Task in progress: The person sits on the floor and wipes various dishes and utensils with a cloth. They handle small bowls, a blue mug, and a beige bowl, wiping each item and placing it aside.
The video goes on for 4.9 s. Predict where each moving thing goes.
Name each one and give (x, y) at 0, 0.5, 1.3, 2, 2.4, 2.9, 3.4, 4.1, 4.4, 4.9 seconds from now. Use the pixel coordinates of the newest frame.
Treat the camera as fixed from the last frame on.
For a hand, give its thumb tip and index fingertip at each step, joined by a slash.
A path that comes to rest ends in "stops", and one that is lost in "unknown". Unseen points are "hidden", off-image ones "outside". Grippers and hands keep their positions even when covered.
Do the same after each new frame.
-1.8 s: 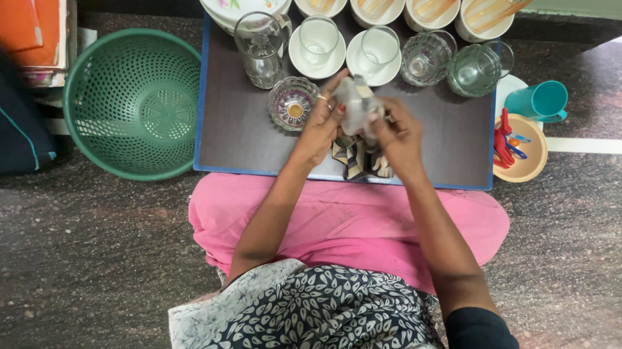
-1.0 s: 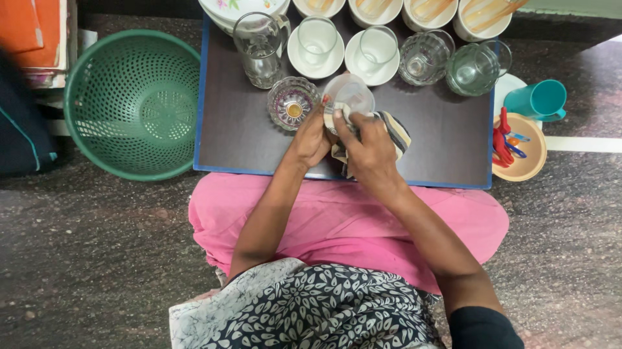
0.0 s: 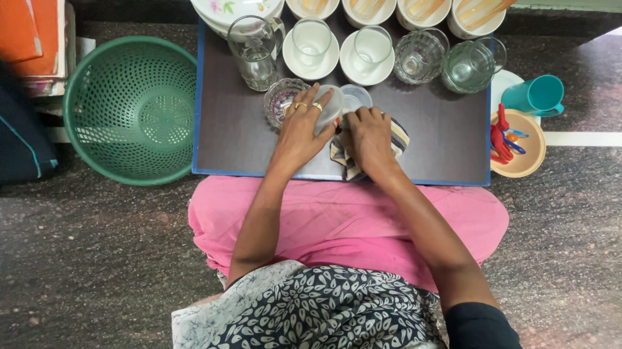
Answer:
clear plastic bowl: (327, 108) (340, 110) (412, 114) (379, 105) (362, 94) (368, 98) (367, 103) (362, 118) (365, 117) (365, 114)
striped cloth: (389, 143) (371, 158) (393, 163) (389, 154) (356, 159) (357, 159) (375, 146) (364, 157) (369, 155) (363, 159)
small bluish translucent plastic bowl: (356, 100) (356, 100) (350, 103) (340, 98) stops
left hand: (333, 125)/(330, 90) (346, 130)/(344, 95) (349, 125)/(359, 99) (367, 124)/(358, 88) (353, 119)/(343, 85) (356, 125)/(350, 91) (359, 128)/(356, 94) (350, 138)/(361, 103) (361, 135)/(358, 97) (350, 126)/(354, 87)
right hand: (347, 133)/(349, 121) (375, 114)/(391, 108) (427, 127)/(431, 128) (422, 89)/(450, 87) (368, 130)/(359, 109) (375, 123)/(366, 103) (414, 107)/(419, 91) (378, 136)/(382, 119) (380, 132)/(398, 119) (401, 141)/(394, 122)

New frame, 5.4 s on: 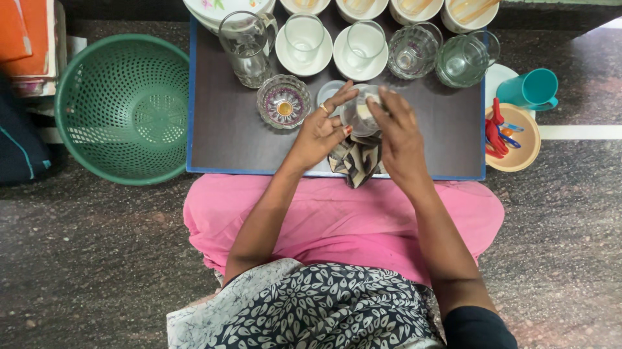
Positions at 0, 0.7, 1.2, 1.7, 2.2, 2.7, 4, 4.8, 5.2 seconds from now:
clear plastic bowl: (363, 111) (366, 115) (357, 116) (359, 119) (369, 121) (358, 94) (370, 110) (363, 98) (372, 112)
striped cloth: (358, 157) (367, 154) (357, 157) (359, 159) (370, 157) (373, 148) (381, 147) (376, 152) (382, 154)
left hand: (350, 133)/(354, 90) (357, 139)/(359, 99) (354, 136)/(352, 100) (358, 137)/(354, 108) (363, 143)/(357, 110) (366, 112)/(347, 82) (374, 126)/(359, 102) (368, 118)/(347, 92) (377, 132)/(361, 103)
right hand: (388, 132)/(369, 104) (400, 127)/(388, 109) (371, 123)/(366, 112) (373, 125)/(374, 114) (390, 118)/(392, 105) (393, 97)/(388, 84) (399, 105)/(398, 94) (389, 118)/(392, 104) (397, 115)/(393, 97)

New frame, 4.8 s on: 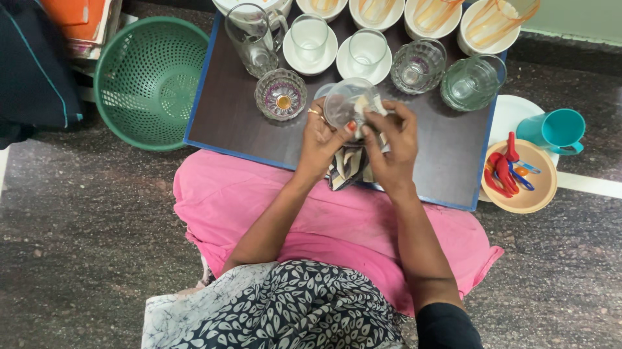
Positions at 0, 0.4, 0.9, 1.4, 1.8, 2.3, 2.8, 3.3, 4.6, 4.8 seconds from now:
clear plastic bowl: (351, 106) (357, 121) (348, 112) (357, 113) (340, 126) (349, 124) (300, 101) (317, 100) (222, 83) (223, 85)
striped cloth: (352, 161) (357, 164) (354, 161) (355, 163) (346, 164) (350, 162) (345, 144) (366, 156) (377, 137) (377, 137)
left hand: (351, 126)/(337, 98) (363, 142)/(351, 111) (353, 130)/(337, 99) (348, 132)/(338, 93) (335, 131)/(340, 90) (349, 137)/(342, 95) (315, 117)/(286, 95) (330, 123)/(305, 102) (238, 93)/(213, 78) (238, 94)/(215, 80)
right hand: (370, 129)/(374, 115) (378, 127)/(377, 109) (371, 121)/(372, 100) (369, 133)/(387, 105) (356, 151)/(351, 117) (367, 145)/(376, 130) (359, 124)/(370, 106) (389, 140)/(382, 125) (321, 126)/(324, 101) (321, 126)/(323, 101)

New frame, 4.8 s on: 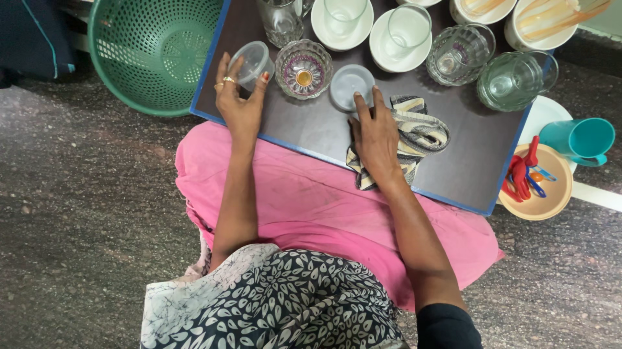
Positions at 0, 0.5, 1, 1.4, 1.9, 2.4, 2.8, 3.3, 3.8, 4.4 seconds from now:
clear plastic bowl: (250, 65) (292, 73) (345, 95) (382, 118) (377, 123) (385, 114) (389, 111) (406, 127) (397, 127) (403, 121)
striped cloth: (410, 138) (410, 138) (408, 151) (390, 139) (399, 133) (389, 166) (385, 163) (397, 168) (397, 175) (390, 178)
left hand: (266, 77)/(242, 59) (306, 94)/(286, 69) (335, 104)/(341, 91) (375, 124)/(382, 105) (377, 136)/(381, 111) (361, 124)/(377, 112) (365, 124)/(381, 112) (389, 142)/(397, 119) (386, 159)/(385, 101) (387, 150)/(388, 102)
right hand: (351, 120)/(358, 93) (361, 120)/(369, 95) (445, 136)/(454, 131) (391, 142)/(404, 139) (396, 142)/(405, 134) (406, 140)/(413, 133) (392, 145)/(399, 139) (421, 134)/(429, 129) (431, 130)/(434, 122) (406, 141)/(407, 130)

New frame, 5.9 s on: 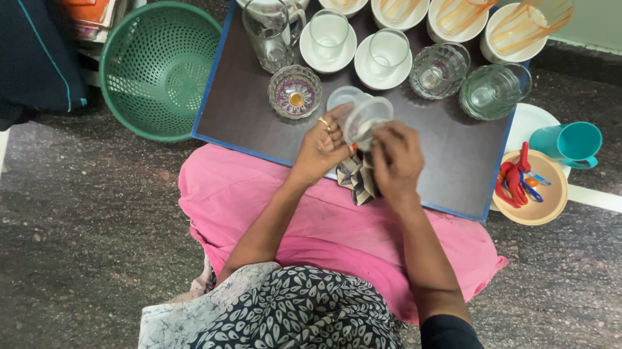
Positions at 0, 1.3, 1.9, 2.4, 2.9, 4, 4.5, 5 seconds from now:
clear plastic bowl: (368, 120) (359, 136) (352, 112) (365, 130) (359, 132) (353, 123) (326, 110) (348, 114)
striped cloth: (359, 173) (363, 167) (362, 164) (362, 170) (370, 171) (361, 165) (376, 149) (387, 152)
left hand: (353, 150)/(351, 106) (349, 151)/(355, 116) (343, 138)/(335, 95) (354, 150)/(353, 108) (354, 145)/(348, 113) (343, 139)/(337, 101) (316, 121)/(307, 92) (337, 130)/(330, 97)
right hand: (375, 141)/(376, 128) (386, 145)/(374, 130) (362, 149)/(350, 127) (388, 136)/(387, 118) (370, 142)/(374, 109) (378, 136)/(380, 122) (399, 129)/(403, 119) (352, 153)/(342, 136)

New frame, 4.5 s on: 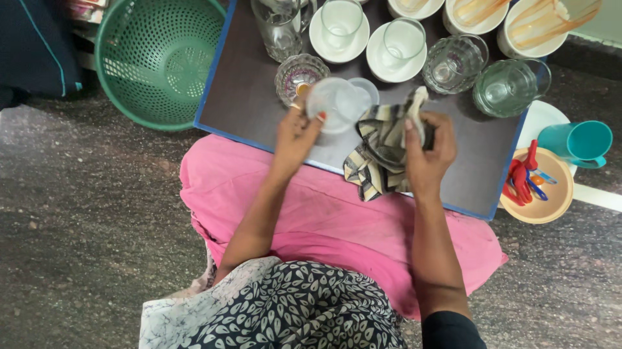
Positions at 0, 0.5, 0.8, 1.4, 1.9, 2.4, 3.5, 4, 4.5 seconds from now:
clear plastic bowl: (332, 106) (355, 110) (363, 117) (362, 121) (355, 131) (306, 102) (371, 97) (311, 83) (205, 15)
striped cloth: (384, 147) (395, 151) (395, 152) (377, 161) (371, 168) (398, 150) (362, 167) (374, 150) (411, 132)
left hand: (322, 117)/(313, 87) (343, 127)/(337, 92) (351, 131)/(347, 96) (347, 133)/(344, 94) (352, 138)/(350, 111) (305, 106)/(284, 67) (359, 108)/(362, 85) (310, 88)/(305, 64) (176, 27)/(203, 9)
right hand: (408, 128)/(413, 117) (359, 151)/(350, 133) (368, 144)/(363, 126) (397, 123)/(397, 105) (367, 140)/(374, 112) (353, 125)/(354, 99) (369, 148)/(367, 120) (393, 119)/(407, 86) (342, 114)/(362, 88)

